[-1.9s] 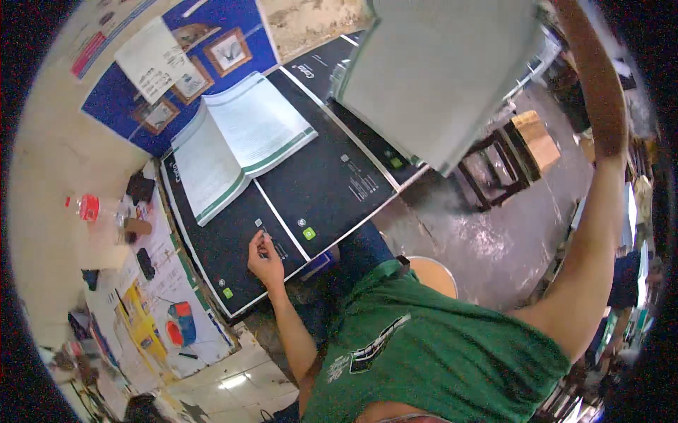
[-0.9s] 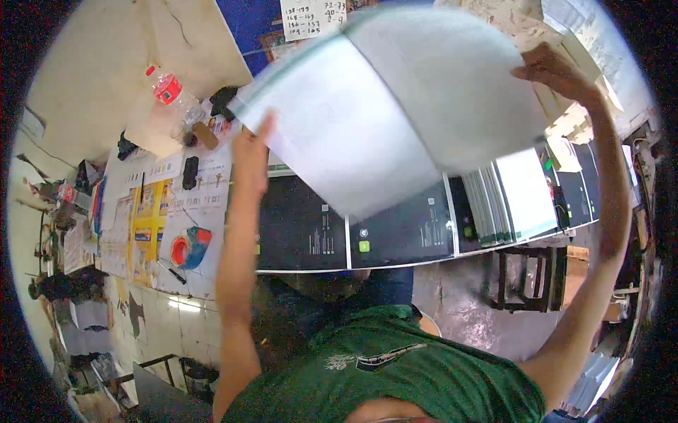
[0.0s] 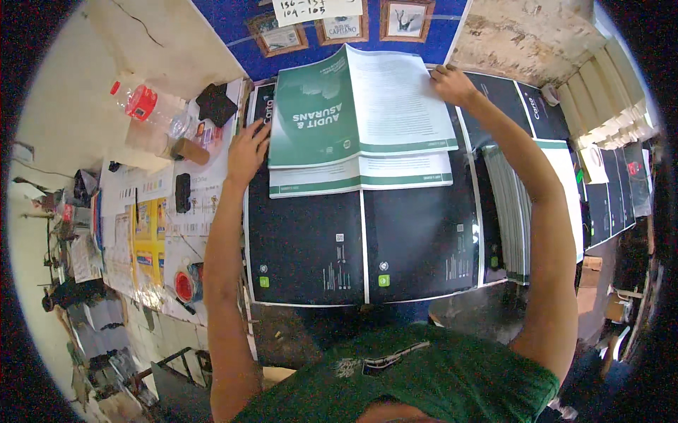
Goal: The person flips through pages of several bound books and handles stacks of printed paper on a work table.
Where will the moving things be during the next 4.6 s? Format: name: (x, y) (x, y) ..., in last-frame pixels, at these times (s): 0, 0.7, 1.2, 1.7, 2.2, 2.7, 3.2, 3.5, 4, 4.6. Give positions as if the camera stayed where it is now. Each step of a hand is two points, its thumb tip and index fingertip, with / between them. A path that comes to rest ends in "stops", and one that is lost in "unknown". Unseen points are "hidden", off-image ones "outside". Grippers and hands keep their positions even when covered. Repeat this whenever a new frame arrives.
green and white bound book: (358, 108) (358, 124) (353, 160) stops
green and white bound book: (561, 180) (561, 180) (561, 180) (554, 188) (563, 181) (483, 229) (377, 272) (390, 269) (364, 272) (354, 274)
left hand: (264, 140)/(270, 121) (382, 164)/(363, 135) (326, 390)/(337, 383) (356, 358)/(353, 341) (359, 338)/(365, 316) (433, 265)/(431, 244) (354, 282)/(345, 277) (396, 309)/(358, 273) (374, 314)/(346, 273) (350, 316)/(350, 285)
right hand: (439, 87)/(439, 82) (487, 106)/(494, 77) (574, 243)/(583, 235) (564, 192)/(578, 185) (598, 160)/(605, 177) (553, 267)/(547, 265) (414, 278)/(413, 281) (422, 293)/(408, 270) (390, 304)/(391, 274) (388, 295)/(385, 273)

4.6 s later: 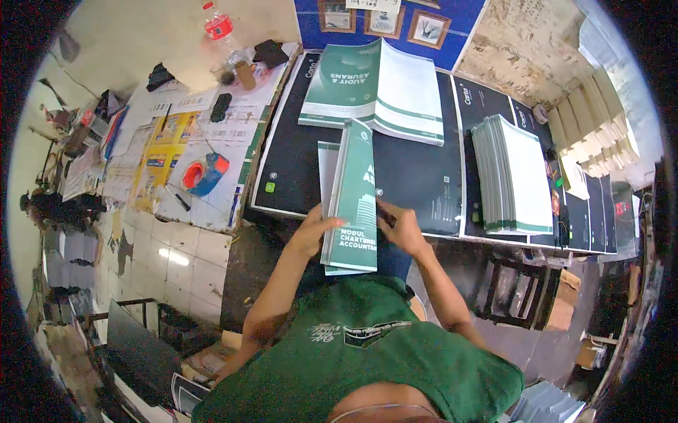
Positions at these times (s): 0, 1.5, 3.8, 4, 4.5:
green and white bound book: (351, 201) (371, 191) (436, 165) (427, 148) (415, 169)
left hand: (343, 223)/(347, 203) (370, 229)/(340, 184) (397, 181)/(385, 149) (378, 167)/(377, 157) (385, 191)/(381, 191)
right hand: (379, 220)/(379, 199) (390, 202)/(395, 196) (466, 191)/(458, 189) (471, 185)/(466, 179) (452, 191)/(464, 184)

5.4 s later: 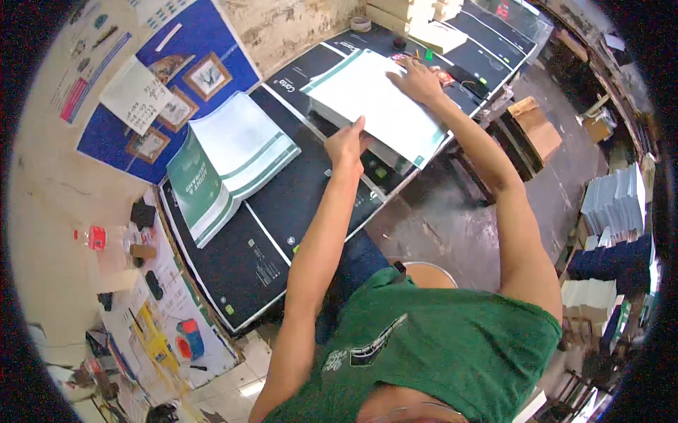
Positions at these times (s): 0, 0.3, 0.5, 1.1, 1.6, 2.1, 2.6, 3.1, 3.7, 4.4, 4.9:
green and white bound book: (376, 104) (388, 102) (394, 99) (374, 100) (374, 104) (373, 100) (373, 101) (372, 101) (379, 101) (266, 151) (163, 145)
left hand: (362, 117)/(362, 119) (288, 173)/(289, 168) (241, 248)/(239, 243) (242, 276)/(235, 272) (243, 276)/(235, 272) (242, 276)/(236, 272) (242, 276)/(236, 273) (242, 276)/(237, 273) (243, 276)/(237, 273) (271, 231)/(255, 215) (136, 228)/(128, 223)
right hand: (393, 74)/(407, 58) (393, 75)/(400, 62) (403, 71)/(416, 75) (363, 121)/(390, 108) (372, 124)/(386, 115) (374, 119)/(386, 116) (374, 120)/(385, 115) (373, 121)/(382, 113) (378, 94)/(387, 90) outside (243, 59)/(239, 53)

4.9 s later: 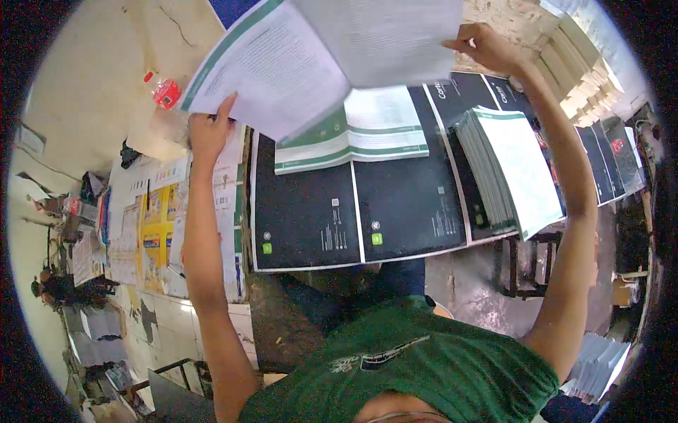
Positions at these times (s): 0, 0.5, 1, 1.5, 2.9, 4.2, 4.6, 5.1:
green and white bound book: (334, 58) (343, 127) (350, 118) (348, 111) (347, 117) stops
left hand: (234, 112)/(227, 101) (268, 152)/(272, 137) (353, 175)/(351, 139) (348, 160)/(347, 132) (313, 147)/(315, 145) (301, 224)/(300, 219) stops
right hand: (454, 50)/(451, 41) (437, 90)/(424, 75) (556, 230)/(555, 219) (445, 249)/(443, 242) (484, 211)/(489, 208) (514, 184)/(527, 187) (523, 172)/(526, 178) (514, 181)/(523, 187)

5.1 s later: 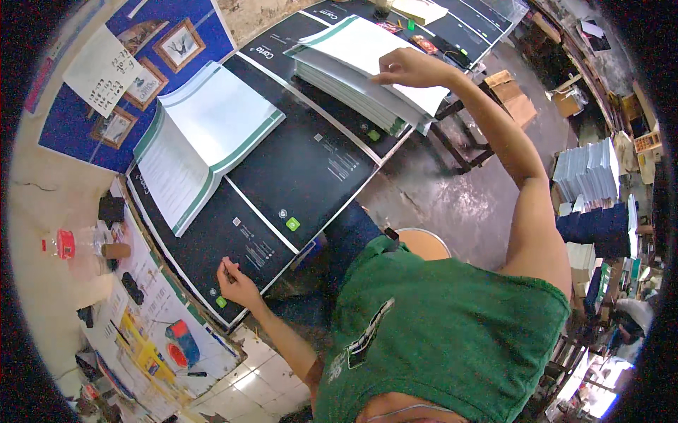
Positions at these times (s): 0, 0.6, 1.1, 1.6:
green and white bound book: (369, 66) (367, 63) (377, 53) (393, 53)
left hand: (228, 261)/(226, 259) (228, 260)/(226, 259) (360, 69)/(359, 79) (373, 62)/(371, 73)

